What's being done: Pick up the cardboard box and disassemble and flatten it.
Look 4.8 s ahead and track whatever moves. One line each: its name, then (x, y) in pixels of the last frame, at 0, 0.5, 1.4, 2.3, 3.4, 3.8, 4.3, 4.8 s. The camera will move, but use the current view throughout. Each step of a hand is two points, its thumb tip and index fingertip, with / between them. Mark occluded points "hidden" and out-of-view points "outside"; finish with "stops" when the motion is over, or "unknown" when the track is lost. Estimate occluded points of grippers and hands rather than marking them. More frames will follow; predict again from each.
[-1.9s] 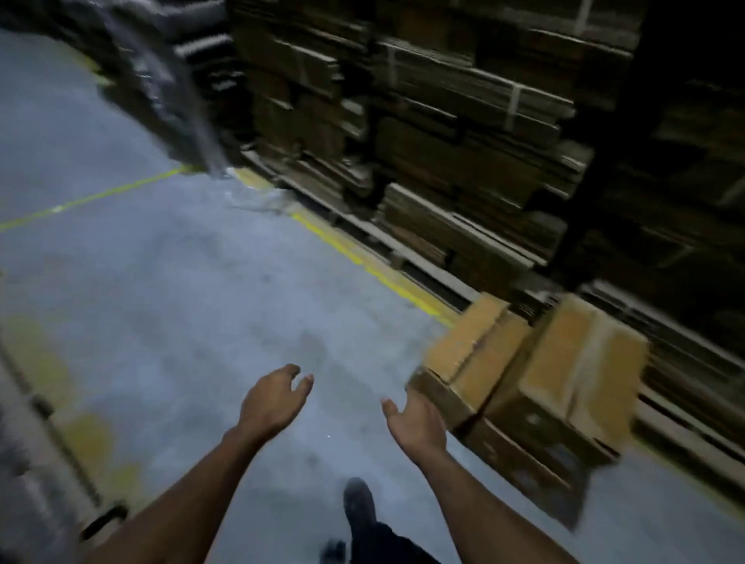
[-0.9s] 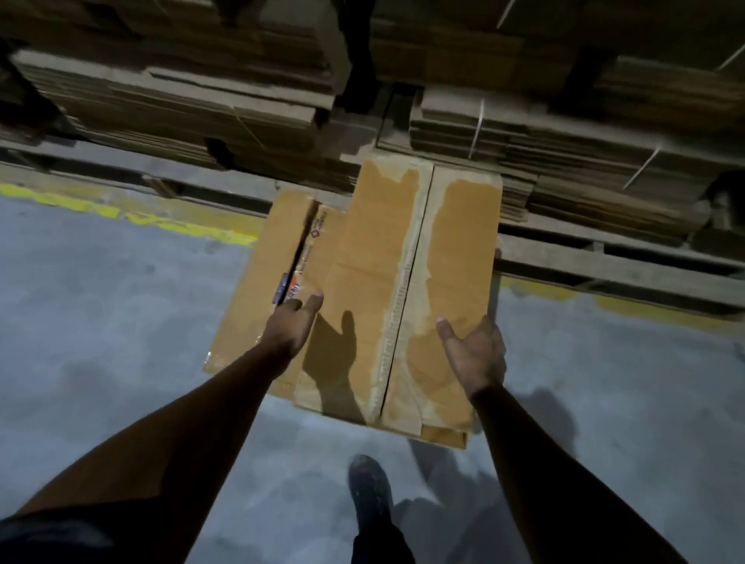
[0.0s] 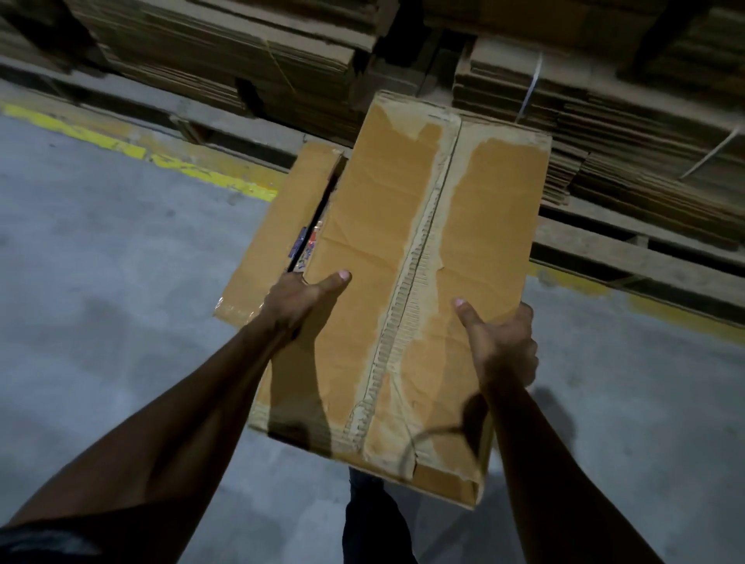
brown boAt cardboard box: (402, 291) (211, 517) outside outside outside outside outside outside
left hand: (348, 272)/(312, 307) outside outside outside outside outside outside outside
right hand: (463, 297)/(510, 303) (234, 563)/(330, 491) outside outside outside/(246, 553) outside outside outside

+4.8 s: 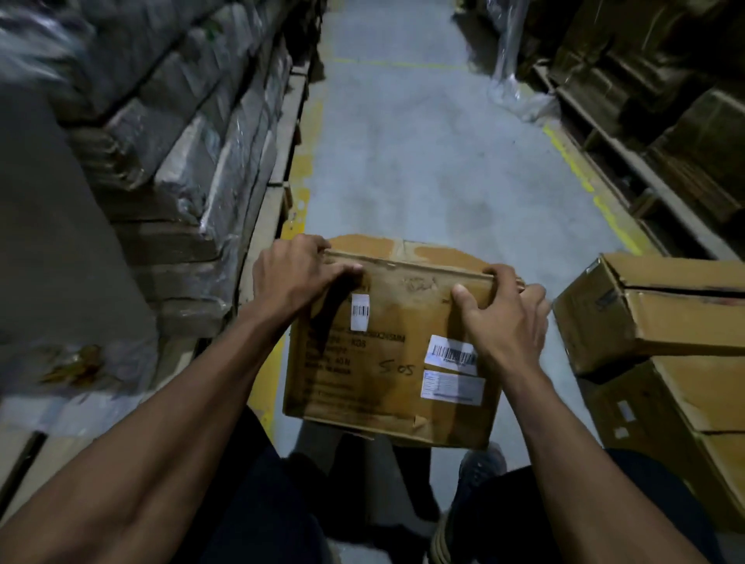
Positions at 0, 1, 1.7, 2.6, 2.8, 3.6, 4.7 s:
brown boAt cardboard box: (396, 343) (403, 266) (397, 341) (400, 293) (392, 324) (388, 326) (382, 330)
left hand: (364, 263)/(329, 243) (355, 283)/(325, 219) (364, 198)/(326, 167) (353, 326)/(325, 332) (342, 328)/(320, 338) (393, 367)/(384, 357) (318, 361)/(306, 361)
right hand: (459, 283)/(486, 267) (451, 295)/(494, 248) (468, 221)/(523, 188) (437, 341)/(467, 350) (438, 342)/(460, 353) (438, 354)/(451, 364) (437, 352)/(450, 364)

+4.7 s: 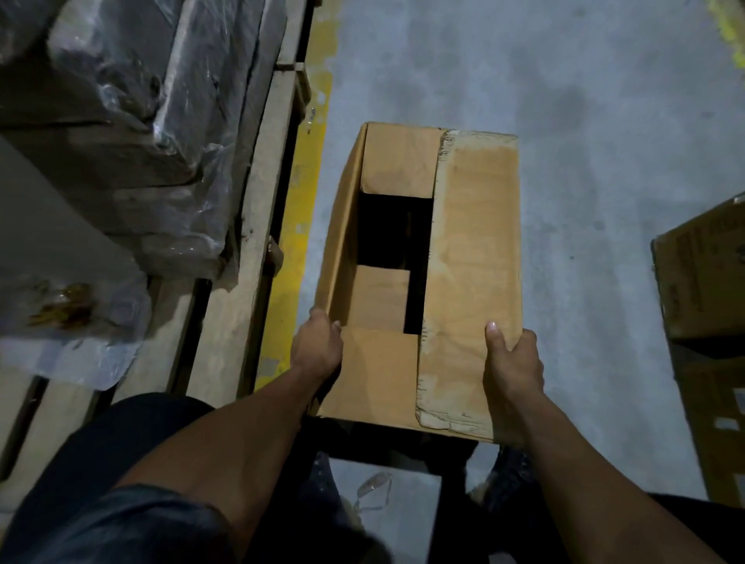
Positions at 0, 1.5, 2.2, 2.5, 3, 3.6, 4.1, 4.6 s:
brown boAt cardboard box: (419, 285) (446, 286) (434, 236) (422, 231) (427, 230) (415, 256) (396, 324) (403, 323)
left hand: (334, 321)/(320, 319) (335, 318)/(321, 326) (341, 259)/(329, 244) (404, 288)/(397, 263) (434, 272)/(399, 280) (409, 387)/(395, 369) (379, 476)/(372, 445) (410, 306)/(411, 318)
right hand: (495, 322)/(509, 334) (542, 320)/(565, 317) (530, 277)/(524, 292) (530, 281)/(516, 296) (506, 309)/(505, 304) (498, 324)/(506, 317) (482, 406)/(493, 395) (492, 325)/(508, 316)

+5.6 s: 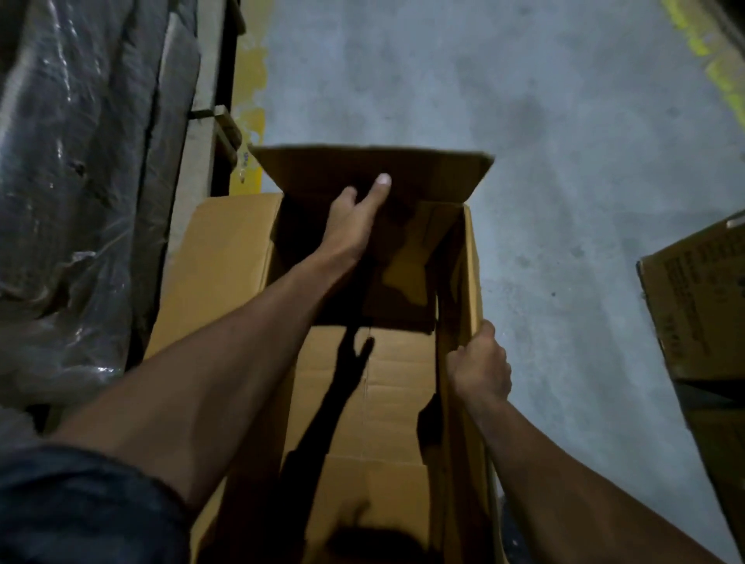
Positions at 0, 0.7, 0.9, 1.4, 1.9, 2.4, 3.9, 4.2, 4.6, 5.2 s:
brown boAt cardboard box: (361, 366) (367, 371) (360, 367) (355, 391) (359, 417) (378, 440) (411, 390) (453, 407) (497, 399) (671, 501)
left hand: (383, 181)/(375, 191) (383, 207)/(371, 199) (369, 226)/(361, 187) (259, 396)/(225, 357) (259, 422)/(253, 419) (229, 419)/(217, 430) outside/(412, 527) (456, 519)/(443, 471) (345, 376)/(324, 247) outside/(482, 468)
right hand: (459, 347)/(477, 327) (459, 347)/(475, 323) (457, 347)/(475, 326) (465, 398)/(474, 394) (465, 461)/(466, 458) (558, 467)/(558, 496) (683, 441)/(695, 433) (684, 428)/(684, 421) (712, 438)/(710, 420) outside

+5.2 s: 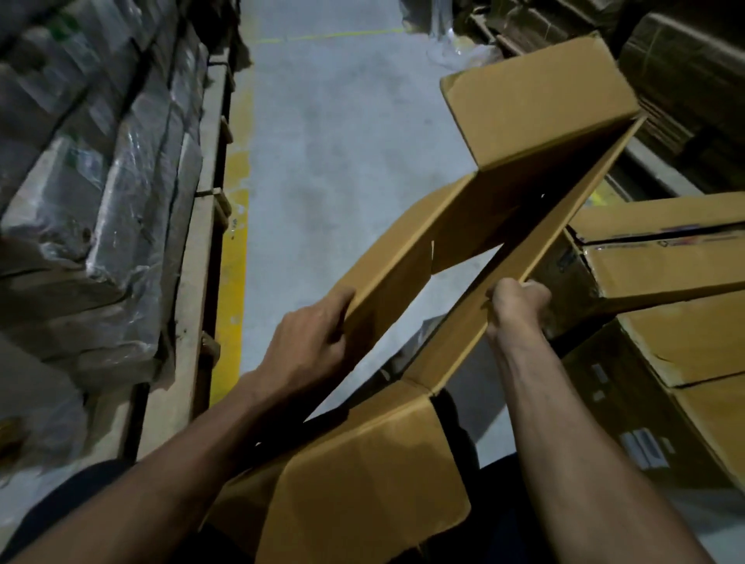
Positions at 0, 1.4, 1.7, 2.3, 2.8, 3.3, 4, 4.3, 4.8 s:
brown boAt cardboard box: (436, 302) (328, 235) (298, 90) outside outside outside outside outside hidden
left hand: (343, 334)/(357, 292) (320, 243)/(311, 258) (268, 49)/(249, 49) outside outside outside outside outside unknown
right hand: (498, 291)/(499, 279) (410, 307)/(412, 307) (470, 247)/(520, 304) outside outside outside outside outside unknown

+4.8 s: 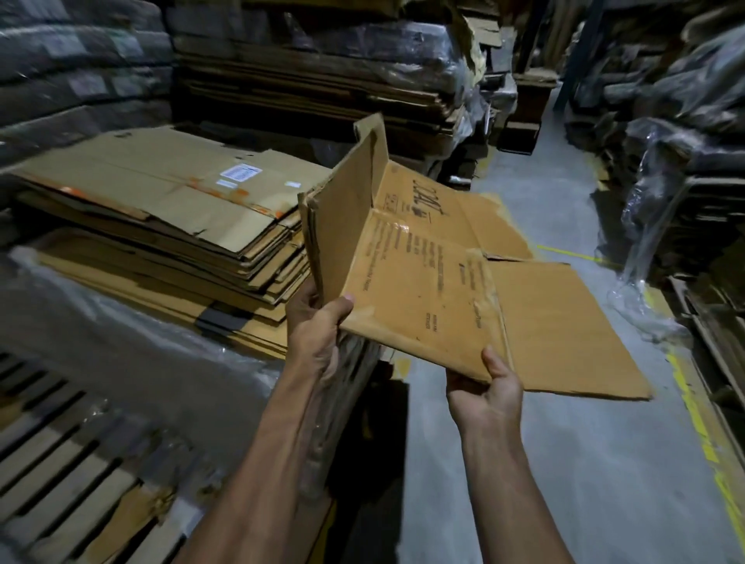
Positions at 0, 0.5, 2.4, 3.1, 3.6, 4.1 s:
brown boAt cardboard box: (436, 267) (306, 238) (325, 259) (267, 236) (231, 221) (230, 209)
left hand: (351, 300)/(345, 278) (276, 306)/(272, 304) (243, 254)/(250, 261) unknown
right hand: (479, 344)/(481, 335) (395, 291)/(388, 288) (450, 268)/(443, 271) unknown

